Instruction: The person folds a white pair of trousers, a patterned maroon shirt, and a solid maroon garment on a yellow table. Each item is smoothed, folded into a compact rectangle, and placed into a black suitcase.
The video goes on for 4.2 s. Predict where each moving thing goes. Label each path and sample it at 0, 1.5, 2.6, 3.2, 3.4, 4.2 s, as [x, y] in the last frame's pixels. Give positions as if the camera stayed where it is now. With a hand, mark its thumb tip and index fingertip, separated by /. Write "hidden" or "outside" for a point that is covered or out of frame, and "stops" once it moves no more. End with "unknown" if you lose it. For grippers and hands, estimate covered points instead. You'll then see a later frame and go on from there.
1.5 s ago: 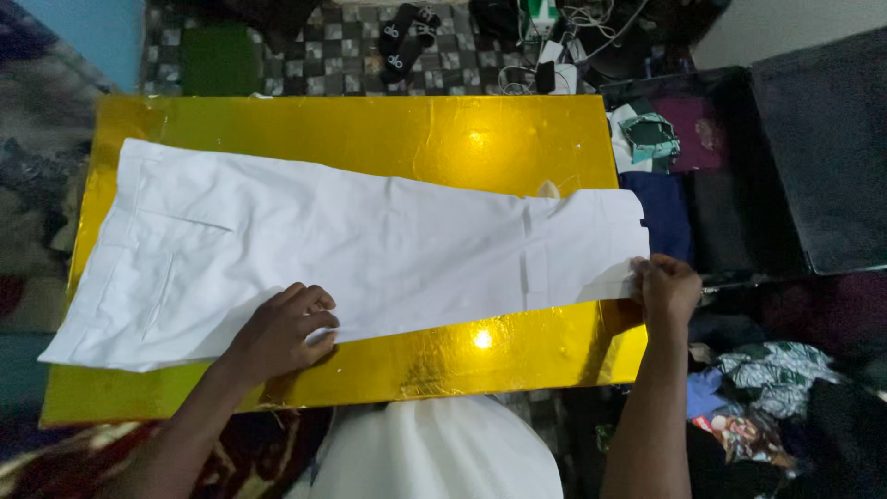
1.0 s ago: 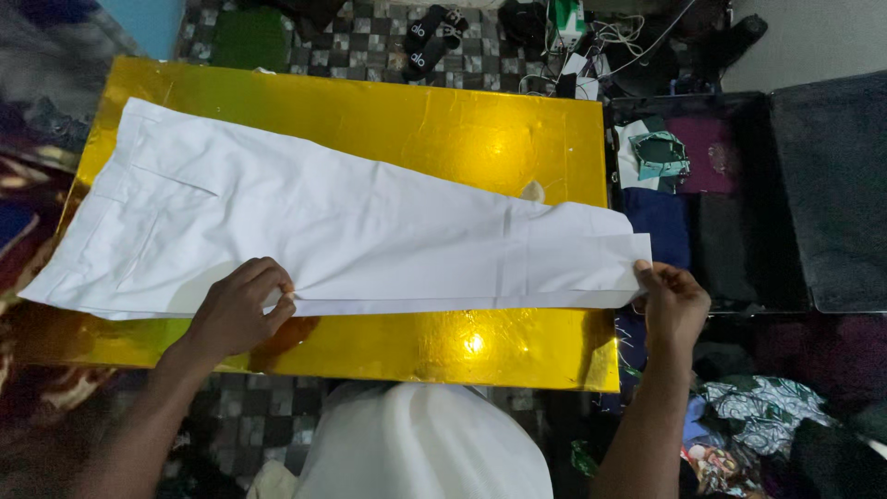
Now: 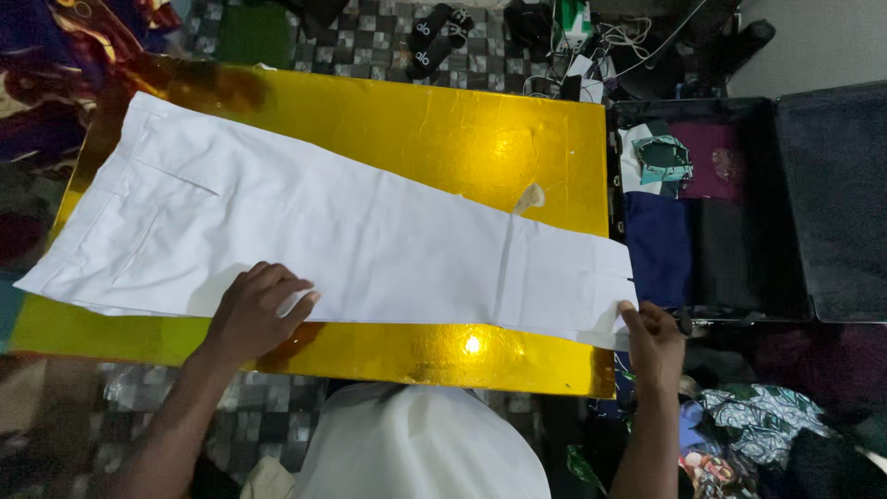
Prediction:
white trousers: [326, 243] [354, 237] [367, 249] [362, 241] [365, 247] [336, 257]
left hand: [311, 300]/[306, 288] [232, 152]/[207, 116] [355, 237]/[337, 198] [371, 252]/[357, 217] [371, 253]/[355, 220] [370, 258]/[367, 236]
right hand: [625, 309]/[644, 307] [601, 238]/[645, 240] [631, 258]/[654, 266] [628, 262]/[649, 256] [624, 255]/[644, 258] [618, 241]/[635, 240]

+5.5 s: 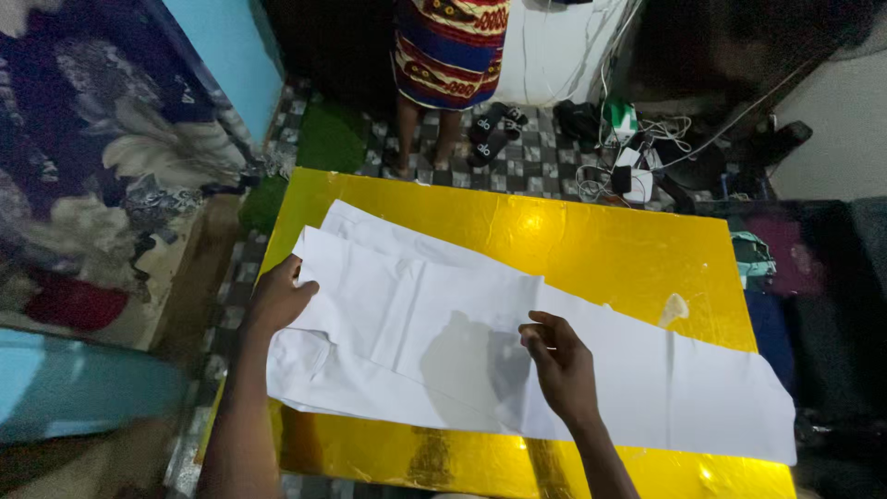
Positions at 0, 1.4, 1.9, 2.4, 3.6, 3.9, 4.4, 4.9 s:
white trousers: [478, 347] [457, 319] [480, 320] [470, 325] [445, 326] [394, 314] [403, 320] [396, 321]
left hand: [315, 286]/[298, 274] [381, 286]/[369, 243] [364, 293]/[364, 247] [355, 331]/[345, 281] [473, 316]/[514, 308] [372, 292]/[391, 248] [323, 268]/[331, 232] [336, 277]/[331, 237]
right hand: [531, 333]/[533, 315] [510, 302]/[538, 279] [618, 328]/[648, 311] [728, 361]/[733, 363] [595, 354]/[585, 335] [413, 423]/[405, 399] [485, 344]/[500, 328] [494, 322]/[521, 300]

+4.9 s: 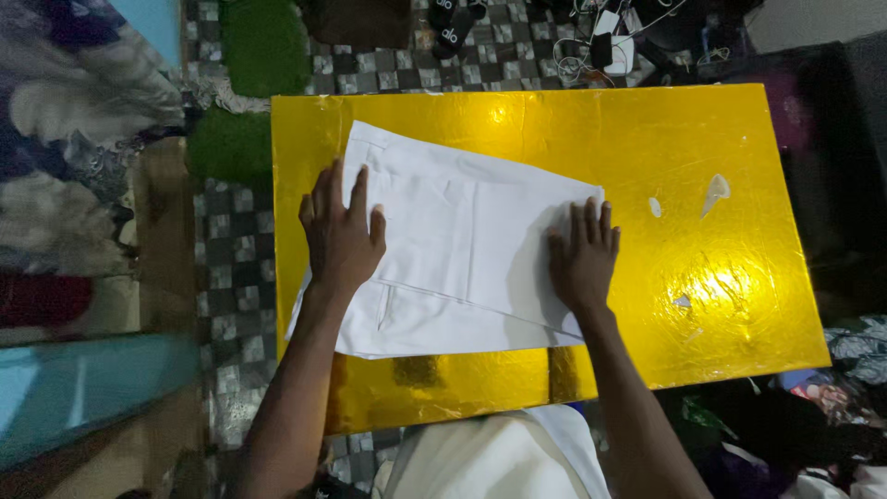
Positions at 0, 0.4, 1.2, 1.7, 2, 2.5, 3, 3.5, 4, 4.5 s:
white trousers: [450, 249] [456, 247] [458, 239] [515, 253] [472, 246] [446, 251] [451, 233] [498, 251] [573, 304] [659, 350]
left hand: [376, 215]/[361, 171] [420, 233]/[397, 190] [532, 233]/[500, 175] [492, 221]/[522, 211] [449, 218]/[467, 189] [405, 210]/[401, 178] [404, 204]/[409, 179] [474, 261]/[450, 225] [522, 272]/[486, 234] [638, 341]/[607, 309]
right hand: [551, 232]/[574, 203] [552, 255]/[575, 231] [595, 265]/[602, 271] [646, 251]/[641, 244] [504, 290]/[487, 263] [474, 222]/[502, 185] [427, 311]/[444, 258] [567, 325]/[559, 288] [643, 316]/[694, 307] [798, 364]/[817, 354]

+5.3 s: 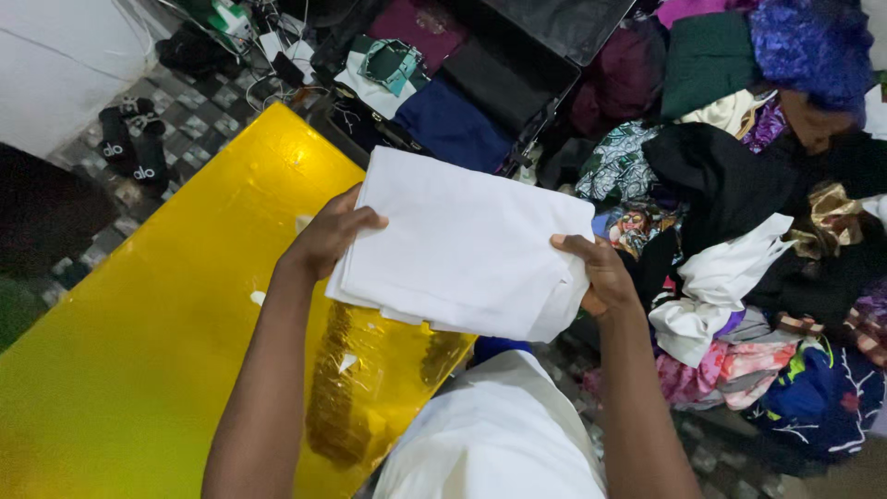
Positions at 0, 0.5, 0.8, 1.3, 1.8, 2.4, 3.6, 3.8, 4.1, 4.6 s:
white trousers: [464, 247] [473, 101] [456, 79] [454, 78] [450, 67] [451, 82] [441, 74] [450, 78] stops
left hand: [380, 220]/[394, 194] [409, 69]/[417, 54] [402, 44]/[404, 27] [410, 45]/[412, 28] [452, 45]/[453, 21] [459, 17]/[433, 4] [468, 40]/[454, 15] [472, 38]/[450, 20] [481, 27]/[465, 2] outside
right hand: [556, 239]/[546, 225] [540, 114]/[534, 111] [515, 93]/[514, 90] [500, 101]/[506, 99] [474, 79]/[488, 53] [511, 65]/[522, 71] [475, 72]/[494, 47] [474, 78]/[492, 54] [482, 55]/[510, 35] [525, 33]/[524, 40]

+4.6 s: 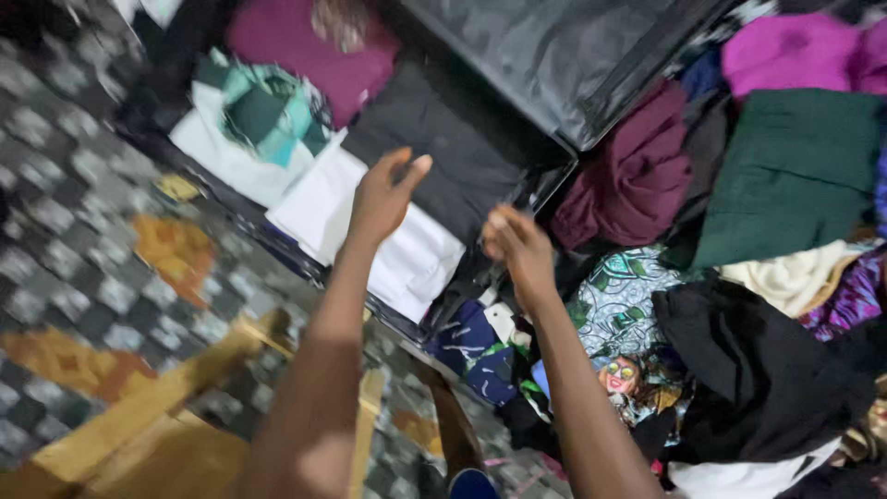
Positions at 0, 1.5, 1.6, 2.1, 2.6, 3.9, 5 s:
black garment: [741, 363] [741, 363] [741, 363] [765, 348] [791, 442] outside [883, 485]
left hand: [425, 164]/[407, 151] outside outside outside outside/[869, 464] outside outside
right hand: [495, 219]/[498, 209] outside outside [803, 421]/[815, 408] outside/[797, 483] outside [745, 362]/[728, 354]

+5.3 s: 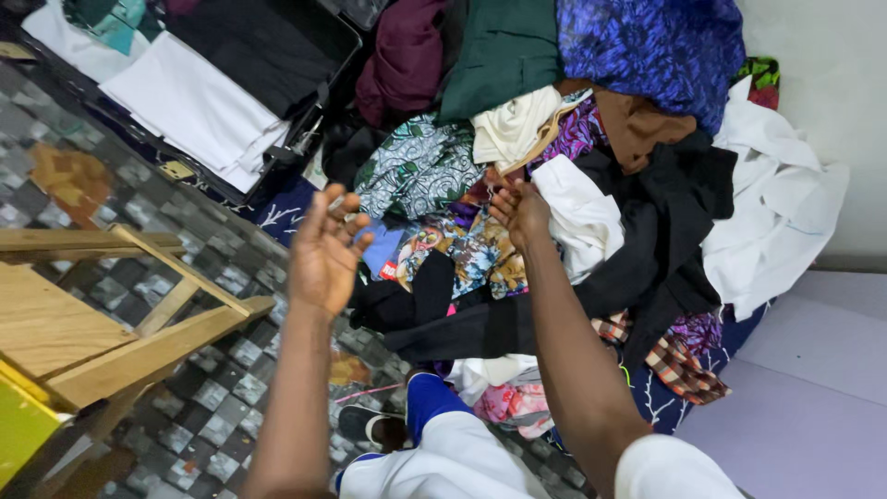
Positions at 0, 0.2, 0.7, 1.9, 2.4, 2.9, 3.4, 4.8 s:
patterned maroon shirt: [499, 187] [500, 198] [432, 327] outside outside outside outside outside
left hand: [315, 202]/[338, 193] [405, 211]/[423, 215] [406, 434]/[426, 386] outside outside outside outside outside
right hand: [517, 182]/[507, 189] [511, 221]/[505, 229] [462, 344]/[432, 349] outside outside outside outside outside

